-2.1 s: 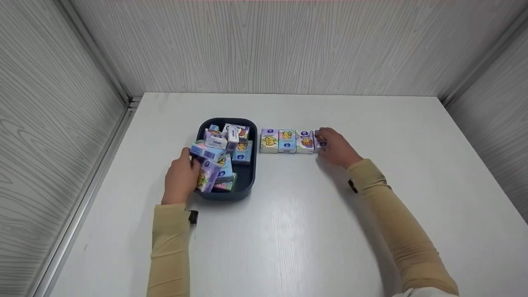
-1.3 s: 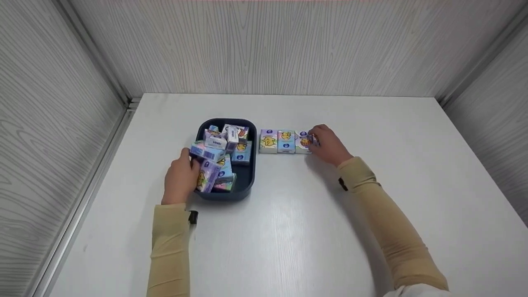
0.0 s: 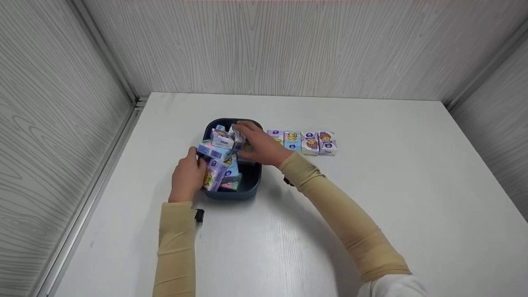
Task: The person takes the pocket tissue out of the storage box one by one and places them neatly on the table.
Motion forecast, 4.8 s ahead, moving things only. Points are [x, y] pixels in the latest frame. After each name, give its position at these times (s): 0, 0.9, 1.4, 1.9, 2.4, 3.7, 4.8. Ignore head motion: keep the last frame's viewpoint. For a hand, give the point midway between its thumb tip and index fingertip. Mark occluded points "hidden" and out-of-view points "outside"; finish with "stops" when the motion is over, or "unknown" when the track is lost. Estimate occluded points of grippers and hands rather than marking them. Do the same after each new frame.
purple tissue pack with white cartoon: [238, 137] [241, 144] [248, 141] [274, 129] [303, 126] [354, 138] [345, 142]
right hand: [232, 136] [236, 145] [247, 140] [275, 129] [302, 126] [353, 135] [339, 140]

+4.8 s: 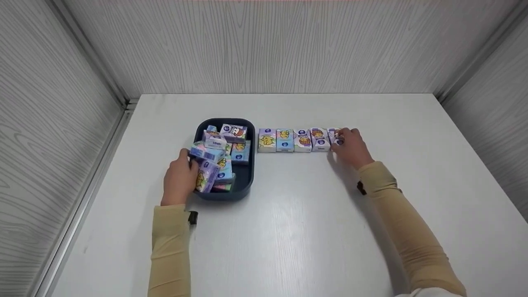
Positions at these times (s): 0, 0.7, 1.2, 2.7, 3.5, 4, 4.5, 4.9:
purple tissue pack with yellow cartoon: [206, 176] [206, 176] [206, 176] [205, 178] [207, 178] [210, 181] [216, 179] [234, 166]
right hand: [332, 136] [328, 133] [291, 131] [207, 173] [210, 176] [214, 177] [217, 175] [233, 165]

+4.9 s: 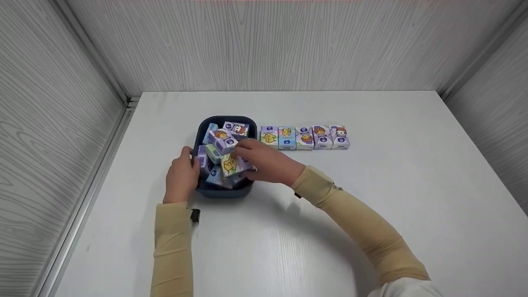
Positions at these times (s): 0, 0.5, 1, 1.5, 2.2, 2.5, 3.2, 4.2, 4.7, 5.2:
purple tissue pack with yellow cartoon: [236, 164] [262, 146] [284, 156] [289, 171] [286, 180] [280, 177] [270, 162] [267, 157] stops
right hand: [235, 163] [261, 147] [282, 156] [285, 171] [286, 179] [280, 179] [269, 164] [266, 161] [251, 160] [236, 170]

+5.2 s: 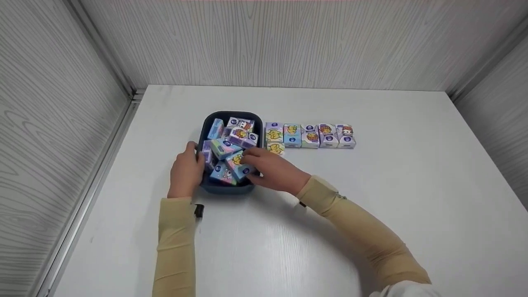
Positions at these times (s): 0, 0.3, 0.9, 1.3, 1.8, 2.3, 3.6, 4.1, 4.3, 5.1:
blue tissue pack with yellow cartoon: [239, 165] [238, 167] [235, 165] [232, 161] [240, 158] [263, 149] [307, 162] [306, 174] [307, 178] [296, 165]
right hand: [241, 166] [234, 167] [232, 164] [230, 158] [239, 155] [262, 147] [306, 160] [304, 176] [303, 180] [296, 166]

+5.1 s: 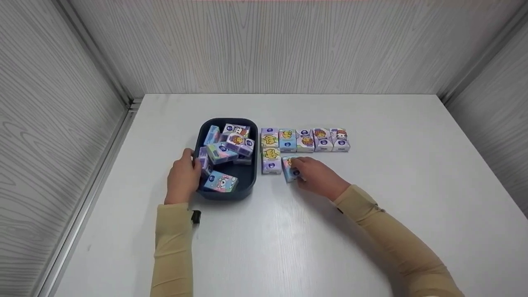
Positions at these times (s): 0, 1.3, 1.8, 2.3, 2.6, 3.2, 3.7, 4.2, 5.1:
blue tissue pack with yellow cartoon: [291, 169] [286, 161] [287, 160] stops
right hand: [291, 170] [284, 165] [283, 164] [272, 153] [258, 146] [242, 143] [231, 147] stops

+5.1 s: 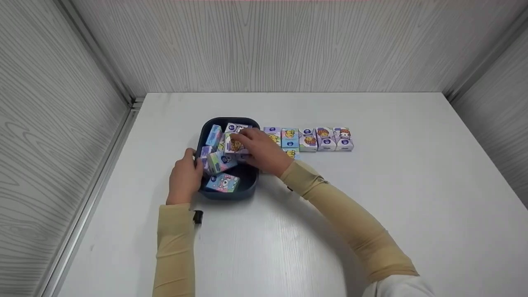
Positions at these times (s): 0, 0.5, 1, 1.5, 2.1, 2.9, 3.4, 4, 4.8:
purple tissue pack with orange cartoon: [238, 144] [242, 142] [249, 139] [252, 141] [273, 139] [308, 145] [321, 157] [319, 167] [310, 161]
right hand: [233, 143] [237, 140] [245, 138] [248, 139] [269, 139] [303, 143] [315, 156] [311, 167] [311, 165]

